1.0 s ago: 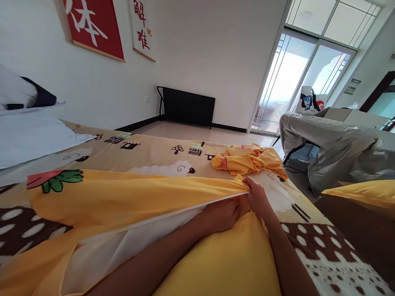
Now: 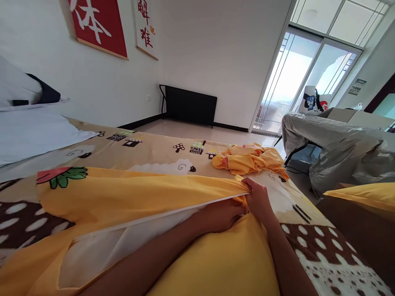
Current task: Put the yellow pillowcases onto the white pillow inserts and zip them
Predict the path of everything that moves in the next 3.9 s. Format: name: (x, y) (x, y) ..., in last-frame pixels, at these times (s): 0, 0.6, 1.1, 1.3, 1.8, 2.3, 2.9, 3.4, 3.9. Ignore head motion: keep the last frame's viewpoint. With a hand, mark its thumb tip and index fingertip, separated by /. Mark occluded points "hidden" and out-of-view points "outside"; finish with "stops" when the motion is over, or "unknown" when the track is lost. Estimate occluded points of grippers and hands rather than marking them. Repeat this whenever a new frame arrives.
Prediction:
right hand: (248, 195)/(240, 188) (251, 195)/(243, 189) (251, 194)/(246, 190) (249, 194)/(245, 189) (249, 196)/(242, 194) (248, 198)/(242, 196) (248, 197)/(241, 195) (246, 198)/(244, 200) (243, 199)/(241, 200)

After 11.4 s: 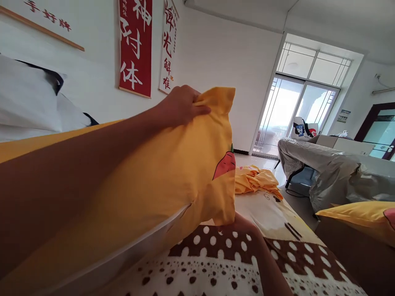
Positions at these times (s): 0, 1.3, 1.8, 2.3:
yellow pillowcase with strawberry print: (145, 193) (166, 209) (155, 192) (154, 197)
left hand: (209, 113)/(198, 115) (238, 146)/(233, 140) (241, 251)/(235, 257) (213, 253)/(213, 250)

